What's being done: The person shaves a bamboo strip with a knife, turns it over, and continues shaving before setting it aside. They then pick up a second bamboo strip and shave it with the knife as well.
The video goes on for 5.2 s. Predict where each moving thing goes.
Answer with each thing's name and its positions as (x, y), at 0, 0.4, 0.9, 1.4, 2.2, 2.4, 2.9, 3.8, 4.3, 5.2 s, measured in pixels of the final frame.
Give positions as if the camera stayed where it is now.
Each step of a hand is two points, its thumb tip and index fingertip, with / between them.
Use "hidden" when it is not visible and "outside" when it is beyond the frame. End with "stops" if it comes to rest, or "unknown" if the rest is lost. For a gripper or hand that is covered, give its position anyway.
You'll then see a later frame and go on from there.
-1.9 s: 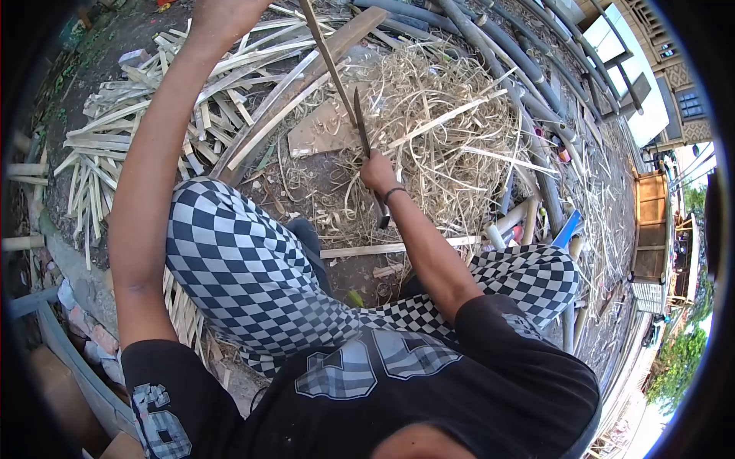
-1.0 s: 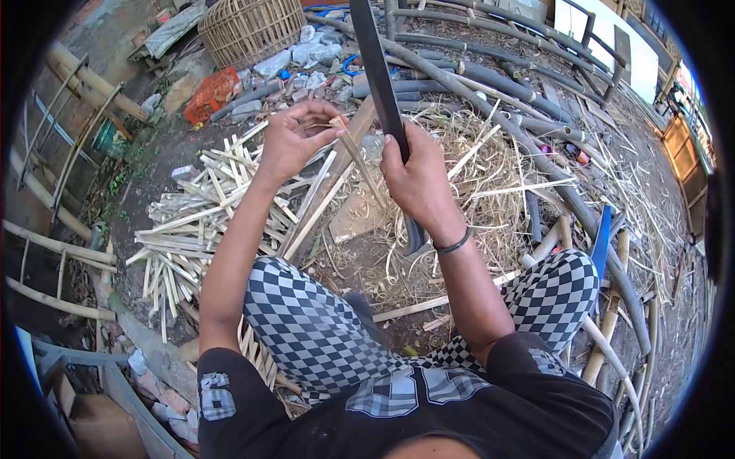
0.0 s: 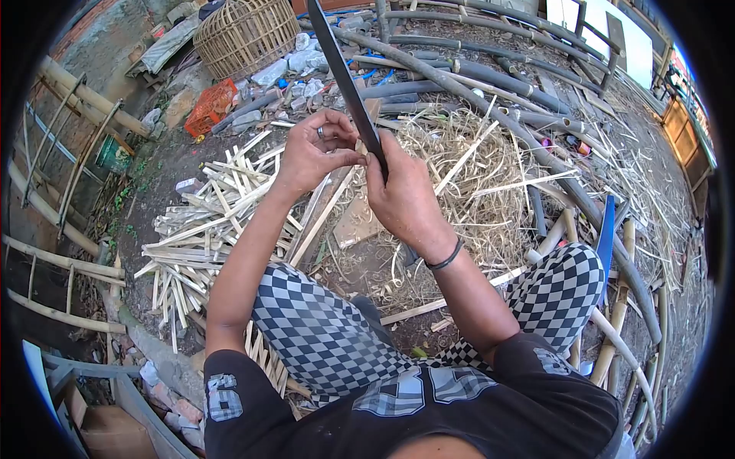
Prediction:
long dark knife: (365, 126) (366, 126) (369, 124) (368, 120) (362, 132) (363, 132) (354, 136) (351, 143) (356, 157) (353, 157)
thin bamboo strip: (364, 156) (365, 157) (368, 157) (368, 160) (359, 153) (363, 154) (351, 147) (343, 153) (343, 163) (338, 169)
left hand: (360, 156)/(350, 124) (362, 153)/(351, 126) (372, 171)/(375, 155) (373, 163)/(367, 155) (354, 151)/(350, 125) (352, 145)/(352, 130) (341, 136)/(338, 130) (324, 133)/(324, 128) (329, 136)/(325, 126) (329, 136)/(322, 134)
right hand: (373, 155)/(370, 133) (374, 154)/(369, 131) (376, 153)/(377, 136) (378, 156)/(382, 141) (373, 159)/(377, 144) (372, 155)/(376, 145) (360, 157)/(364, 149) (356, 157)/(358, 151) (359, 161)/(359, 152) (355, 171)/(357, 168)

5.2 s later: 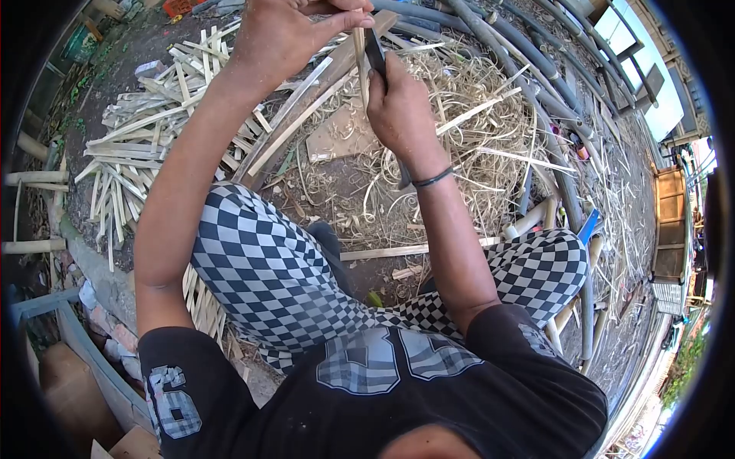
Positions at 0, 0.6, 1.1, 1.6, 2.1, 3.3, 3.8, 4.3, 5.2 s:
long dark knife: (377, 60) (367, 98) (380, 130) (382, 135) (384, 151) (381, 70) (375, 53) (372, 88) (374, 85)
thin bamboo strip: (363, 67) (350, 61) (352, 65) (350, 66) (348, 65) (366, 62) (361, 54) (356, 61) (349, 72)
left hand: (368, 16)/(357, 10) outside outside outside outside (367, 10)/(361, 1) (355, 5)/outside (361, 6)/(348, 3) (343, 1)/(326, 3)
right hand: (374, 78)/(376, 75) (369, 111)/(373, 109) (381, 135)/(384, 126) (379, 141)/(384, 139) (384, 162)/(390, 160) (381, 82)/(385, 76) (374, 67)/(377, 66) (368, 85)/(374, 85) (372, 92)/(377, 90)

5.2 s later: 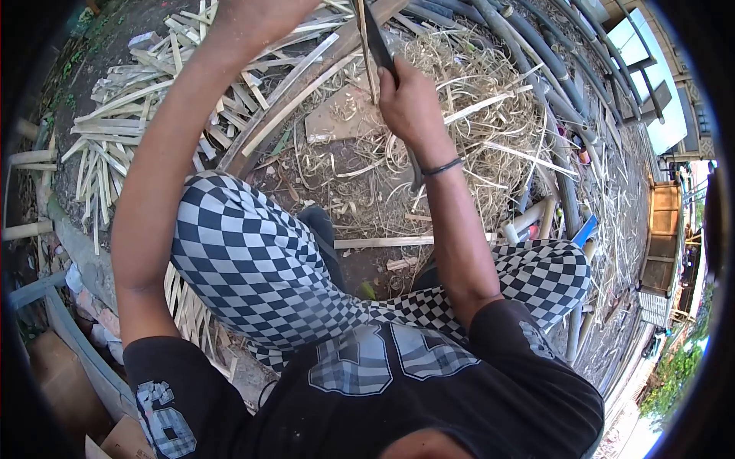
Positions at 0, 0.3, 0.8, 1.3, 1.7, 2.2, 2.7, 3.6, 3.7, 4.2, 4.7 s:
long dark knife: (387, 67) (380, 86) (379, 78) (379, 80) (390, 132) (378, 99) (357, 67) (372, 90) (384, 127) (372, 81) (368, 85)
thin bamboo strip: (367, 48) (360, 45) (360, 43) (361, 44) (366, 38) (370, 30) (365, 38) (359, 22) (368, 37) (360, 28) (356, 34)
right hand: (384, 74)/(389, 72) (381, 92)/(387, 88) (383, 87)/(388, 84) (378, 95)/(384, 82) (395, 146)/(396, 142) (377, 115)/(384, 105) (366, 102)/(372, 92) (378, 117)/(381, 104) (387, 143)/(389, 134) (371, 101)/(378, 92) (371, 105)/(374, 90)

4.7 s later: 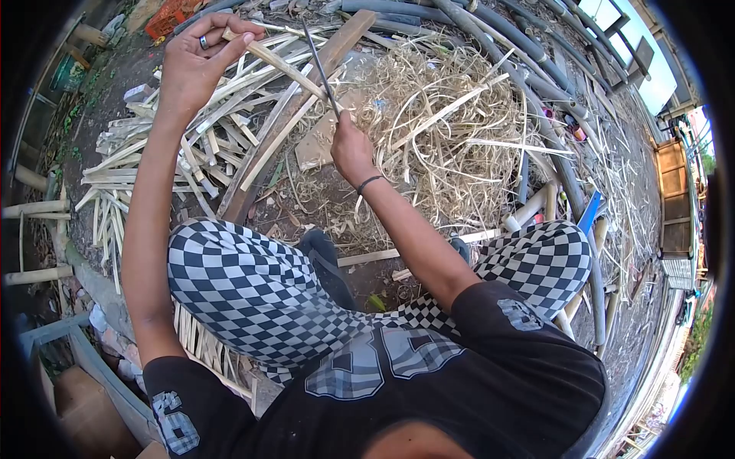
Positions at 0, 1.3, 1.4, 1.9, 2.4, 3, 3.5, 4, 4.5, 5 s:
long dark knife: (335, 109) (369, 153) (370, 157) (383, 29) (378, 6) (360, 7) (360, 4) (361, 0) outside (341, 13)
thin bamboo strip: (292, 72) (292, 73) (295, 72) (314, 84) (347, 97) (342, 92) (341, 88) (342, 100) (341, 101) (328, 83)
left hand: (245, 34)/(242, 28) (256, 23)/(251, 10) (259, 23)/(252, 6) (285, 20)/(287, 5) (338, 53)/(342, 36) (338, 57)/(341, 41) (331, 57)/(341, 36) (342, 67)/(343, 60) (342, 69)/(344, 58) (299, 45)/(298, 16)
right hand: (341, 128)/(342, 112) (372, 172)/(376, 161) (369, 166)/(374, 159) (373, 58)/(375, 48) (379, 60)/(379, 24) (364, 68)/(373, 23) (362, 65)/(368, 20) (372, 61)/(379, 14) (373, 63)/(379, 24) (360, 68)/(357, 34)

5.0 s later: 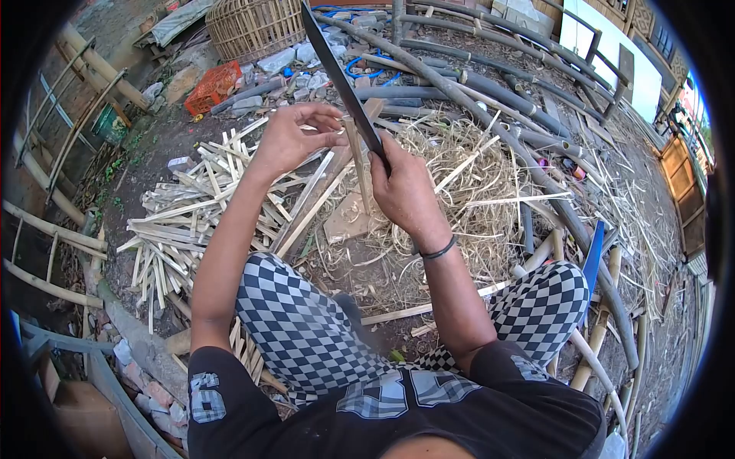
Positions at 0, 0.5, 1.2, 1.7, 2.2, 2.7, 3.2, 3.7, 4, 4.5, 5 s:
long dark knife: (363, 122) (364, 154) (360, 144) (351, 150) (344, 141) (342, 140) (341, 157) (344, 152) (359, 183) (373, 219) (380, 229)
thin bamboo strip: (358, 163) (353, 166) (340, 167) (334, 164) (330, 156) (329, 153) (326, 158) (327, 163) (324, 164) stops
left hand: (341, 139)/(338, 121) (337, 123)/(337, 114) (340, 129)/(333, 116) (337, 120)/(328, 109) (326, 115)/(317, 112) (325, 115)/(318, 115) (314, 119)/(304, 119) (317, 121)/(312, 120) (318, 121)/(313, 118) (315, 118)/(314, 114) (298, 112)/(296, 112)
right hand: (376, 152)/(372, 133) (375, 168)/(376, 164) (356, 155)/(357, 151) (351, 160)/(351, 154) (340, 152)/(341, 146) (339, 152)/(341, 149) (343, 158)/(346, 156) (342, 163)/(343, 164) (358, 186)/(362, 184) (371, 222)/(376, 219) (380, 234)/(384, 233)

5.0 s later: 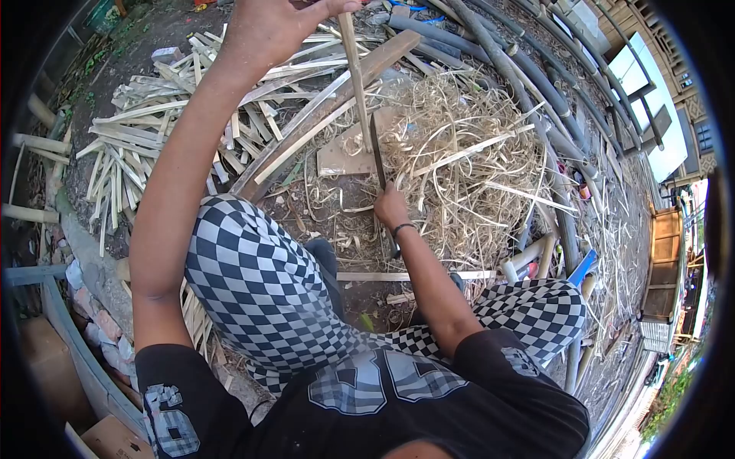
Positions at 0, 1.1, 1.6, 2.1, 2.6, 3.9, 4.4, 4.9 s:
long dark knife: (381, 178) (367, 108) (372, 104) (366, 101) (365, 124) (384, 163) (366, 174) (366, 132)
thin bamboo strip: (357, 80) (384, 91) (375, 91) (372, 90) (360, 97) (367, 85) (372, 84) (369, 89)
left hand: outside (359, 19)/(349, 12) (332, 15)/(323, 12) (329, 14)/(322, 15) (305, 27)/(296, 28) (332, 10)/(322, 10) (356, 0)/outside (343, 3)/(330, 4)
right hand: (380, 183)/(385, 184) (364, 133)/(373, 122) (374, 139)/(374, 120) (369, 139)/(370, 125) (369, 150)/(369, 139) (382, 182)/(386, 177) (367, 195)/(370, 183) (370, 172)/(375, 154)

